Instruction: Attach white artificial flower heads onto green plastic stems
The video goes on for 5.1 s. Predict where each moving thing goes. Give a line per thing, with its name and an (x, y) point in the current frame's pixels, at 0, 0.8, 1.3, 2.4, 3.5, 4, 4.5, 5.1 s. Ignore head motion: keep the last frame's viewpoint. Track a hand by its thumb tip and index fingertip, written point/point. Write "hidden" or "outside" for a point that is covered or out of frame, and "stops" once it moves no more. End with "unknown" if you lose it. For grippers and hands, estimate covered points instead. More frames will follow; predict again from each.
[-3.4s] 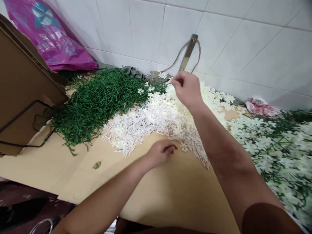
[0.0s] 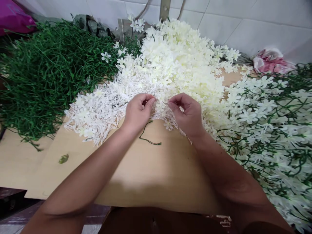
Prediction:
green plastic stem: (141, 137) (141, 137) (141, 137) (143, 139) (139, 136) (137, 140) (137, 139) (136, 141)
white flower head: (160, 104) (161, 110) (162, 112) (161, 116) (155, 117) (156, 120) (157, 118) (155, 120)
white plastic stamen: (167, 104) (164, 109) (163, 108) (165, 113) (159, 116) (160, 121) (160, 117) (159, 120)
left hand: (155, 99)/(155, 103) (159, 108)/(157, 111) (160, 110)/(160, 110) (148, 121)/(148, 123) (156, 117)/(152, 118) (153, 120)/(152, 122) (153, 117)/(152, 123) (153, 119)/(151, 124)
right hand: (169, 103)/(170, 105) (166, 108)/(165, 114) (166, 107)/(166, 110) (157, 118)/(163, 115) (153, 119)/(159, 119) (152, 123)/(159, 122) (154, 120)/(159, 120) (151, 124)/(159, 122)

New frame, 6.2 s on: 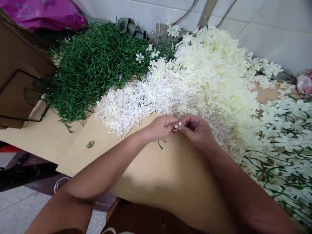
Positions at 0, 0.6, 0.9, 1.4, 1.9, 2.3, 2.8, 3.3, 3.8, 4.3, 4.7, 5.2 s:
green plastic stem: (159, 143) (151, 146) (152, 141) stops
white flower head: (178, 125) (171, 139) stops
white flower head: hidden hidden hidden hidden hidden (179, 81) (191, 112) (192, 113) stops
white plastic stamen: (183, 125) (173, 141) (174, 138) stops
white plastic stamen: hidden hidden (170, 93) (172, 99) (236, 100) (211, 108) (197, 113) (196, 115) (196, 115) (196, 114) (196, 115) (199, 113)
left hand: (180, 124)/(174, 133) (168, 129)/(164, 133) (164, 114)/(167, 115) (165, 100)/(166, 99) (180, 94)/(181, 87) (174, 84)/(176, 78) (189, 110)/(190, 106) (190, 112)/(192, 107) (190, 114)/(192, 107) (192, 113)/(192, 105) (192, 112)/(190, 104) (192, 112)/(187, 113)
right hand: (176, 129)/(182, 127) (153, 102)/(151, 98) (171, 94)/(165, 94) (179, 104)/(173, 105) (234, 102)/(230, 98) (213, 110)/(211, 111) (196, 116)/(203, 118) (197, 116)/(201, 121) (198, 117)/(197, 124) (197, 116)/(202, 119) (197, 117)/(203, 121) (200, 115)/(207, 120)

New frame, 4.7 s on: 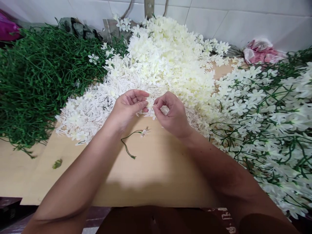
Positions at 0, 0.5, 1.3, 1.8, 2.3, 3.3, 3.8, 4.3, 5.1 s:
white plastic stamen: (154, 105) (156, 103) (155, 106) (158, 101) (160, 100) (156, 101) (157, 102) (153, 104) (151, 102)
left hand: (149, 103)/(147, 96) (152, 104)/(148, 105) (152, 105)/(149, 107) (154, 102)/(150, 104) (158, 104)/(153, 103) (158, 101)/(151, 100) (152, 101)/(150, 101) (150, 103)/(145, 104) (151, 98)/(143, 102)
right hand: (157, 107)/(161, 110) (159, 104)/(164, 108) (157, 107)/(160, 111) (152, 103)/(158, 101) (156, 103)/(161, 102) (154, 104)/(158, 104) (150, 106)/(159, 107) (150, 105)/(158, 109) (152, 100)/(154, 108)

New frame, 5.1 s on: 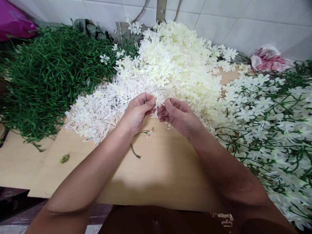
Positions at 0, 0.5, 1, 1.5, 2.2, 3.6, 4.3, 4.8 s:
green plastic stem: (132, 144) (132, 144) (132, 144) (132, 144) (138, 136) (136, 140) (137, 135) (139, 133)
white flower head: (150, 133) (150, 133) (150, 133) (150, 133) (151, 128) (145, 146) (151, 143) (155, 140)
white flower head: (159, 101) (163, 105) (162, 105) (153, 118) (154, 120) (153, 119) (153, 117) (153, 115)
white plastic stamen: (153, 133) (153, 133) (153, 133) (153, 133) (153, 128) (147, 150) (153, 146) (157, 142)
white plastic stamen: (161, 103) (165, 107) (167, 103) (159, 119) (159, 117) (157, 118) stops
left hand: (161, 100)/(153, 104) (163, 102)/(156, 105) (165, 101)/(155, 105) (157, 116)/(150, 120) (140, 135)/(140, 137) (150, 119)/(149, 121) (152, 114)/(149, 117) (152, 115)/(150, 116)
right hand: (164, 102)/(163, 109) (155, 112)/(161, 112) (163, 105)/(168, 103) (148, 130)/(156, 119) (154, 125)/(160, 119) (156, 120)/(158, 122) (151, 117)/(156, 118) (151, 119)/(157, 117)

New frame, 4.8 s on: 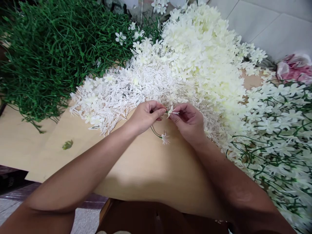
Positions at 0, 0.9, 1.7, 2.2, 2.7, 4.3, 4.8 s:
white flower head: (170, 111) (168, 114) (170, 113) (167, 118) (169, 114) hidden hidden
left hand: (170, 111)/(165, 111) (168, 113)/(164, 116) (167, 110)/(165, 119) (167, 115)/(161, 123) (171, 112)/(162, 121) unknown
right hand: (168, 115)/(174, 113) (169, 115)/(173, 116) (170, 113)/(174, 112) (165, 119)/(170, 119) (167, 116)/(171, 116) (154, 102)/(154, 95) (174, 92)/(180, 91)

